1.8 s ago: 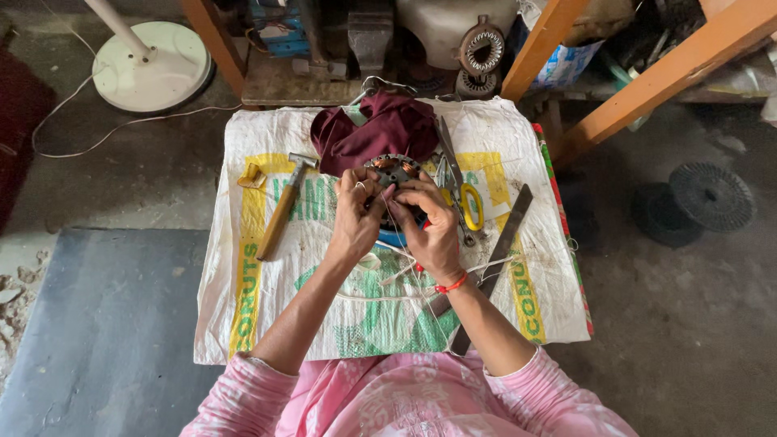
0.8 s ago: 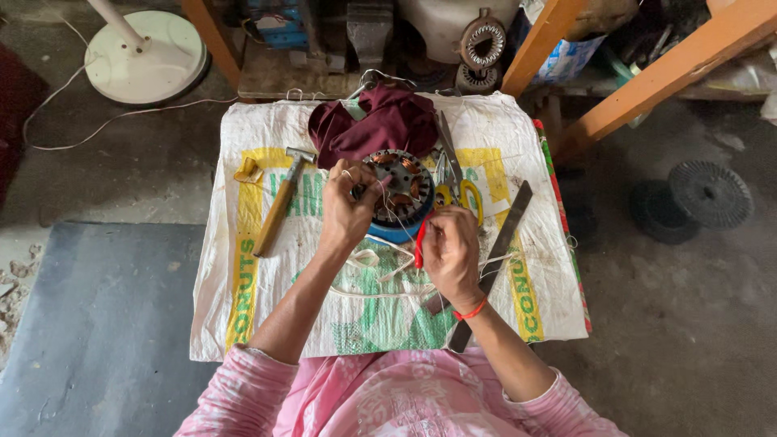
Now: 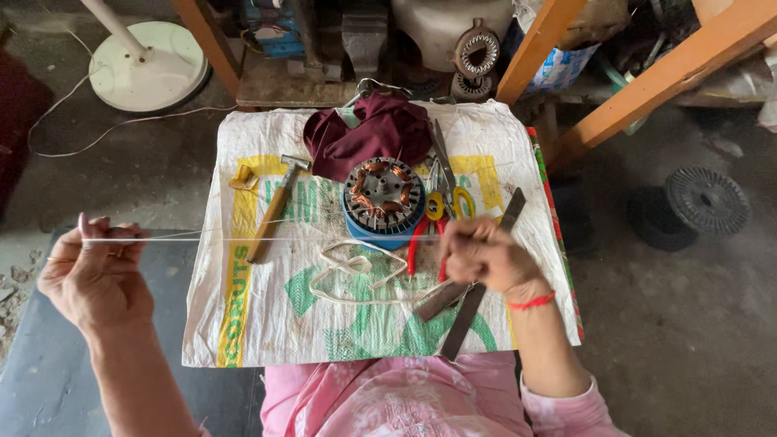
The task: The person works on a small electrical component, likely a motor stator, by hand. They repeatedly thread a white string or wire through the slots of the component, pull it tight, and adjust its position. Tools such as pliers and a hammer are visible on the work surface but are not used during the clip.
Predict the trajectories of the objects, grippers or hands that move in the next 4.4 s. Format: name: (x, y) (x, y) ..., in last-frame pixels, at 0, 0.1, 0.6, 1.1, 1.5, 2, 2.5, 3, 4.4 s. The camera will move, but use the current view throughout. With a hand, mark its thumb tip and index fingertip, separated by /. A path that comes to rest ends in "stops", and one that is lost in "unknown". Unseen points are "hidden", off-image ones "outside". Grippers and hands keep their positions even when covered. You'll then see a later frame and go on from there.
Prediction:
thin white string: (270, 239) (286, 220) (363, 232) (363, 229) (370, 230) (389, 244) (377, 248) (385, 240) (393, 228)
left hand: (94, 232)/(105, 236) (100, 236)/(106, 238) (392, 267)/(362, 181) (306, 272)/(308, 279) (338, 302)/(323, 266) (400, 261)/(396, 267) (404, 257)/(408, 262) (352, 239)/(355, 232) (370, 194)/(366, 188)
right hand: (459, 237)/(454, 260) (485, 190)/(477, 210) (364, 218)/(366, 224) (409, 205)/(414, 210) (402, 226)/(406, 218) (401, 219)/(405, 214) (396, 260)/(402, 255) (416, 246)/(419, 249) (400, 237)/(406, 240)

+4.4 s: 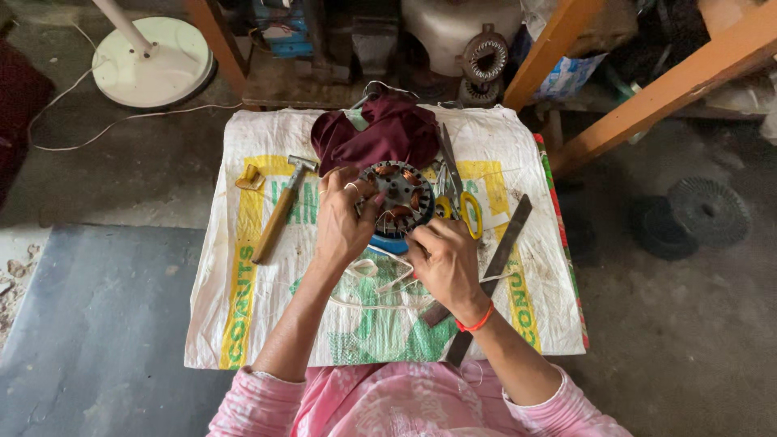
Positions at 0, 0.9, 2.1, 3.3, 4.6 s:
thin white string: (401, 231) (399, 229) (399, 228) (419, 222) (396, 256)
left hand: (378, 196)/(373, 190) (376, 198)/(375, 188) (380, 211)/(379, 184) (372, 227)/(369, 228) (307, 231)/(334, 227)
right hand: (407, 240)/(413, 243) (404, 237)/(406, 236) (403, 239)/(405, 235) (423, 261)/(422, 230) (506, 272)/(512, 233)

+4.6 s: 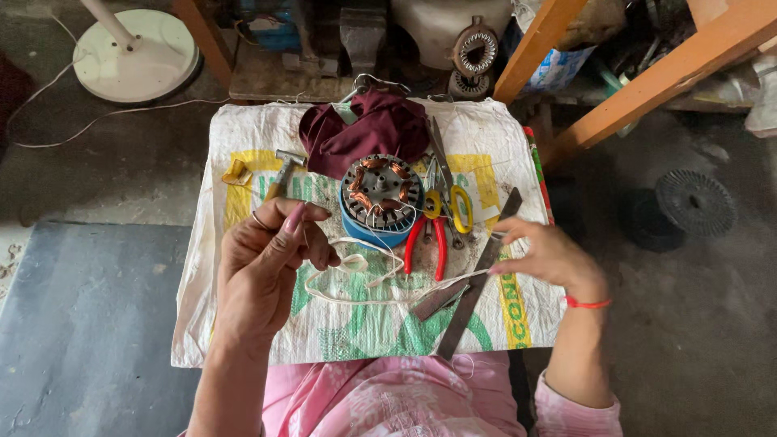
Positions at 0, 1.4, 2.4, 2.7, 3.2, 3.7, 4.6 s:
thin white string: (386, 246) (388, 203) (417, 223) (387, 222) (394, 206) (406, 208) (416, 229)
left hand: (294, 220)/(321, 216) (348, 195)/(363, 198) (381, 220)/(388, 208) (376, 218)/(384, 209) (368, 220)/(379, 206) (368, 227)/(368, 203) (391, 217)/(377, 195)
right hand: (496, 263)/(502, 224) (411, 223)/(427, 205) (452, 231)/(470, 201) (394, 226)/(402, 214) (407, 206)/(419, 214) (439, 220)/(441, 221) (465, 233)/(468, 238)

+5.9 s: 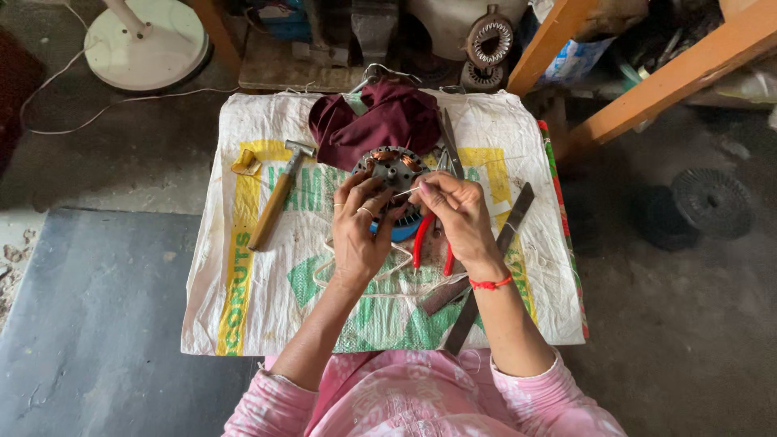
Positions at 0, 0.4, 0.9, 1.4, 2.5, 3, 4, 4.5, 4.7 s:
thin white string: (406, 193) (392, 188) (394, 199) (397, 187) (394, 224) (415, 232) (438, 244) (445, 255) (446, 264)
right hand: (420, 187)/(410, 194) (404, 158)/(397, 175) (404, 179)/(401, 198) (408, 151)/(407, 172) (366, 272)/(375, 269) (418, 260)/(449, 265) (530, 229)/(534, 220) (499, 252)/(500, 244) (483, 258)/(478, 247)

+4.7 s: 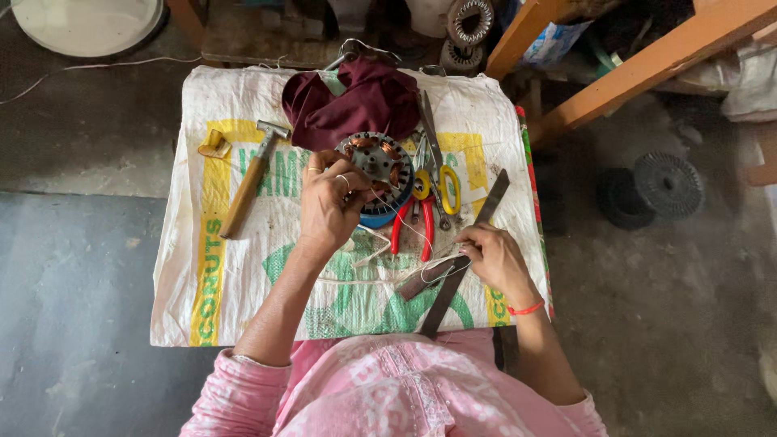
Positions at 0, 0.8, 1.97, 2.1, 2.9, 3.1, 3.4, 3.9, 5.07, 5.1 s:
thin white string: (427, 252) (423, 245) (418, 220) (427, 216) (405, 213) (402, 212) (401, 212) (392, 207) (402, 217) (402, 217)
right hand: (463, 246)/(459, 235) (450, 250)/(449, 246) (484, 222)/(485, 215) (478, 202)/(480, 196) (419, 235)/(420, 232) (415, 234)/(416, 230) (410, 231)/(412, 228) (398, 224)/(400, 220) (374, 170)/(382, 171) (376, 169)/(383, 171)

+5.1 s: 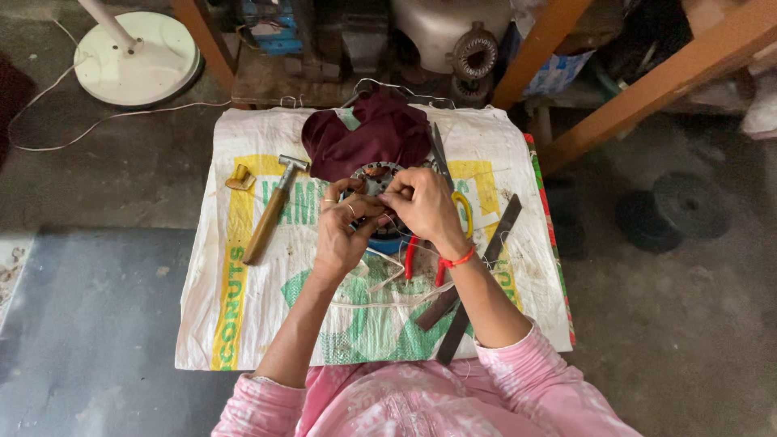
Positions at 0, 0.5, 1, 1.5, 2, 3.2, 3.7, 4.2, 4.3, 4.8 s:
thin white string: (410, 240) (445, 188) (415, 227) (407, 231) (406, 233) (406, 232) (432, 223) (531, 263) (459, 250) (424, 235)
right hand: (384, 196)/(391, 198) (565, 122)/(555, 131) (432, 194)/(430, 197) (415, 198)/(417, 200) (411, 205)/(411, 206) (407, 218)/(396, 224) (458, 201)/(453, 205) (759, 224)/(726, 224) (571, 205)/(561, 210) (460, 236)/(454, 211)

